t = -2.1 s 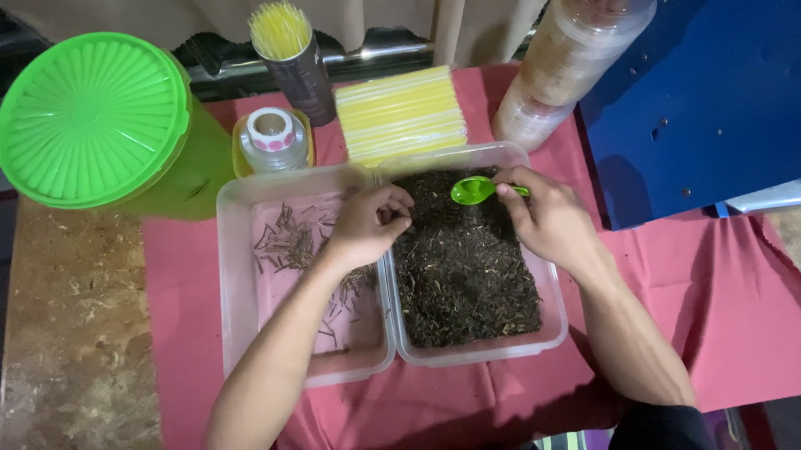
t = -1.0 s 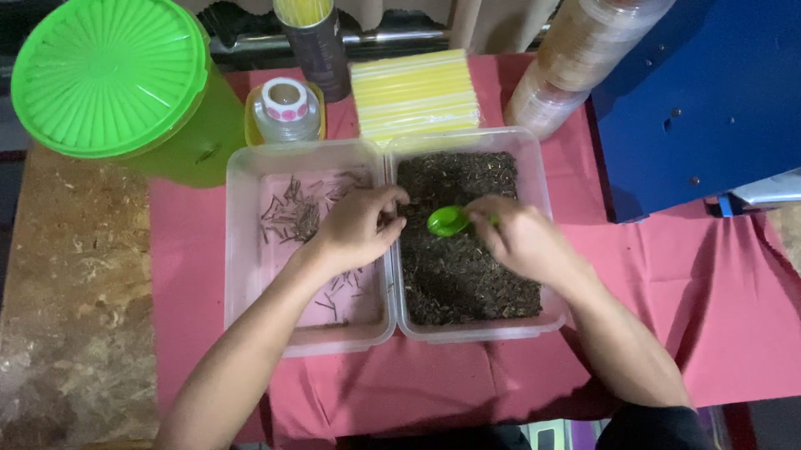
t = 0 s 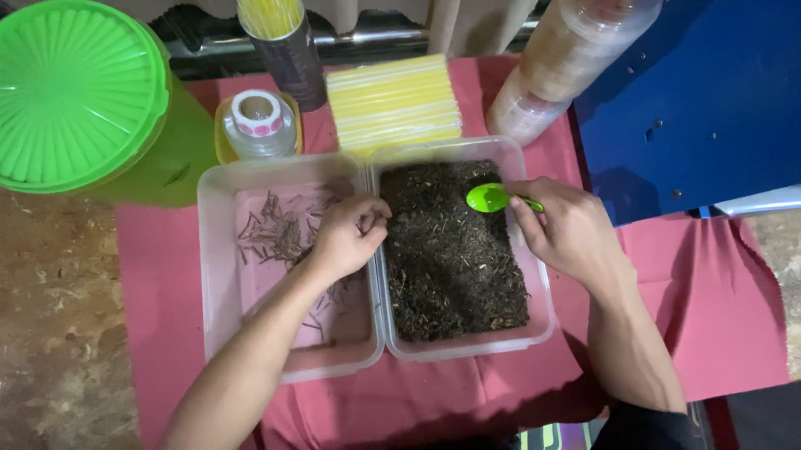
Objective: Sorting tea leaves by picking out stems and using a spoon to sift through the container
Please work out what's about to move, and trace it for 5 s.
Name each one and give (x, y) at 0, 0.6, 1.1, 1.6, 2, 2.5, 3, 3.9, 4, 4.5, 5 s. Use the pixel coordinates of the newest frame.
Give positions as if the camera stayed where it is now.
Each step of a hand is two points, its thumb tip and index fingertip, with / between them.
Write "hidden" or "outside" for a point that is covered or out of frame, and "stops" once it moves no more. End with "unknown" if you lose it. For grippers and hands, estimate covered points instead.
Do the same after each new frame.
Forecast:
green plastic spoon: (496, 198) (469, 219) (474, 212) (479, 206) (502, 201) (495, 251) (510, 251) (481, 246) (478, 242) (482, 204) (463, 208)
right hand: (515, 197)/(508, 193) (485, 212)/(474, 212) (494, 220)/(507, 222) (487, 208)/(481, 207) (507, 222)/(504, 222) (500, 247)/(499, 254) (508, 257)/(526, 264) (470, 251)/(474, 264) (470, 242)/(470, 258) (482, 196)/(483, 210) (475, 207)/(472, 201)

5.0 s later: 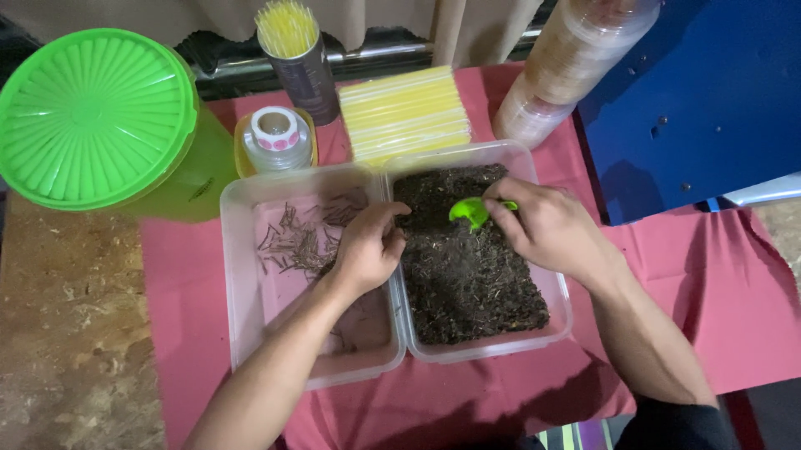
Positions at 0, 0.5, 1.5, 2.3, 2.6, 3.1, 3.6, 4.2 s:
green plastic spoon: (478, 209) (474, 209) (494, 191) (465, 187) (497, 171) (507, 174) (481, 200) (498, 192)
left hand: (399, 229)/(406, 209) (406, 229)/(413, 217) (427, 215)/(425, 215) (417, 214)/(420, 200) (412, 210)/(422, 200) (413, 210)/(424, 200) (418, 214)/(423, 202) (420, 220)/(428, 207)
right hand: (490, 207)/(487, 201) (487, 207)/(485, 199) (510, 191)/(495, 185) (479, 189)/(464, 183) (506, 169)/(496, 163) (516, 169)/(502, 160) (491, 197)/(472, 195) (507, 192)/(492, 188)

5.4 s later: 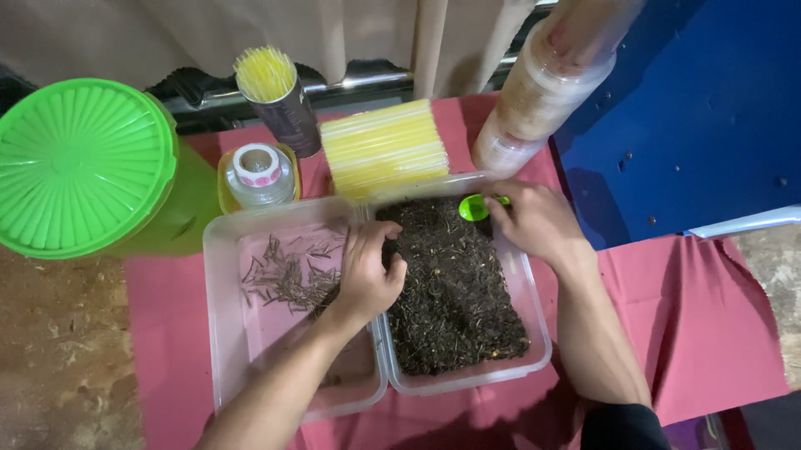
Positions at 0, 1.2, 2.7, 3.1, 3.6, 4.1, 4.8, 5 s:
green plastic spoon: (479, 206) (461, 239) (466, 206) (438, 235) (464, 202) (447, 248) (483, 234) (474, 240)
left hand: (396, 256)/(401, 233) (401, 249)/(404, 249) (405, 246)/(404, 251) (389, 245)/(403, 241) (390, 247)/(403, 237) (383, 245)/(404, 228) (393, 249)/(405, 249) (404, 253)/(407, 253)
right hand: (487, 204)/(482, 198) (451, 255)/(445, 249) (477, 213)/(473, 207) (447, 233)/(440, 232) (470, 208)/(464, 201) (453, 247)/(443, 248) (491, 234)/(487, 226) (485, 236)/(478, 229)

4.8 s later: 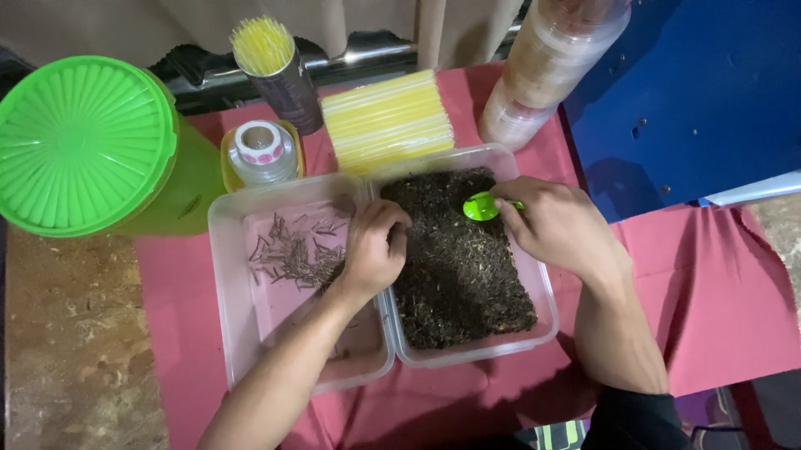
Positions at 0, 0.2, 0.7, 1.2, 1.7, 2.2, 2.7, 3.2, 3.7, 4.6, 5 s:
green plastic spoon: (488, 206) (479, 213) (502, 213) (480, 215) (494, 247) (489, 228) (446, 243) (454, 234) (451, 223) (460, 260) (422, 295)
left hand: (398, 225)/(410, 224) (409, 228)/(412, 228) (445, 255)/(437, 249) (427, 235)/(427, 229) (456, 276)/(454, 262) (445, 244)/(436, 243) (399, 215)/(397, 216) (360, 205)/(367, 218) (341, 261)/(347, 260) (389, 228)/(392, 219) (384, 226)/(389, 220)
right hand: (497, 206)/(493, 198) (491, 207)/(483, 201) (512, 209)/(514, 208) (491, 213)/(485, 202) (503, 237)/(505, 238) (499, 224)/(494, 215) (450, 231)/(444, 231) (463, 227)/(456, 218) (465, 221)/(453, 207) (473, 255)/(467, 255) (430, 285)/(422, 290)

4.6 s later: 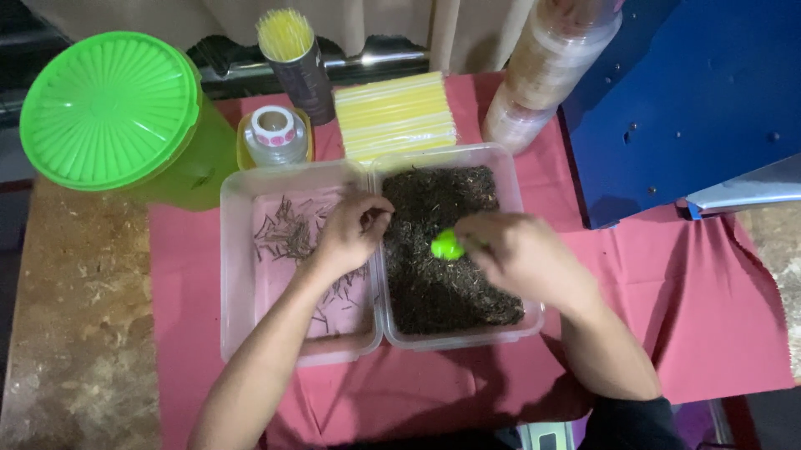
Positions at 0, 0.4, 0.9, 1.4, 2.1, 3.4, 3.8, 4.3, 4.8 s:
green plastic spoon: (451, 244) (413, 277) (445, 211) (469, 204) (469, 217) (450, 225) (463, 190) (478, 181) (459, 171)
right hand: (463, 239)/(457, 240) (421, 268)/(413, 273) (454, 206)/(445, 206) (477, 208)/(474, 194) (477, 210)/(470, 204) (441, 232)/(447, 242) (471, 194)/(462, 193) (488, 184)/(482, 169) (471, 178)/(460, 167)

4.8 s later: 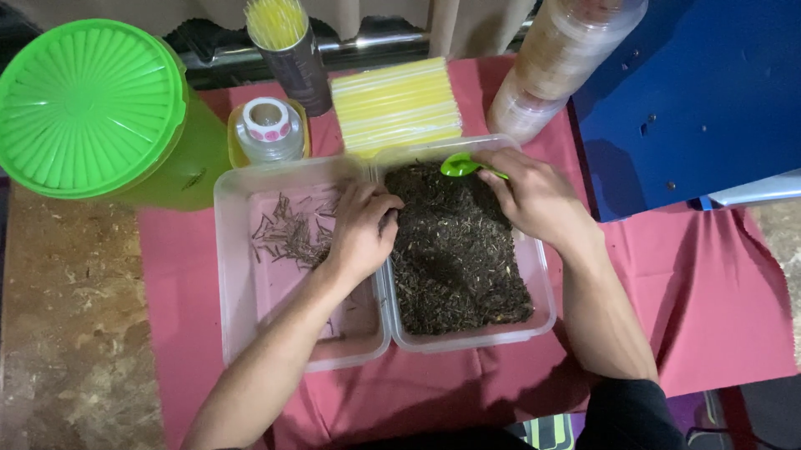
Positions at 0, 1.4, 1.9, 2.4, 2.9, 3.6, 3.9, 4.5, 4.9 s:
green plastic spoon: (468, 166) (475, 191) (467, 207) (477, 245) (465, 254) (452, 244) (473, 283) (443, 280) (459, 239)
left hand: (395, 211)/(398, 208) (389, 229)/(396, 228) (383, 233)/(376, 201) (404, 235)/(408, 234) (404, 233)/(407, 233) (401, 231)/(409, 219) (399, 226)/(408, 213) (397, 225)/(409, 217) (401, 228)/(407, 221)
right hand: (481, 174)/(469, 162) (490, 196)/(478, 185) (476, 217)/(469, 205) (481, 231)/(474, 232) (473, 243)/(471, 250) (451, 236)/(453, 246) (465, 275)/(471, 284) (441, 269)/(442, 276) (464, 225)/(463, 238)

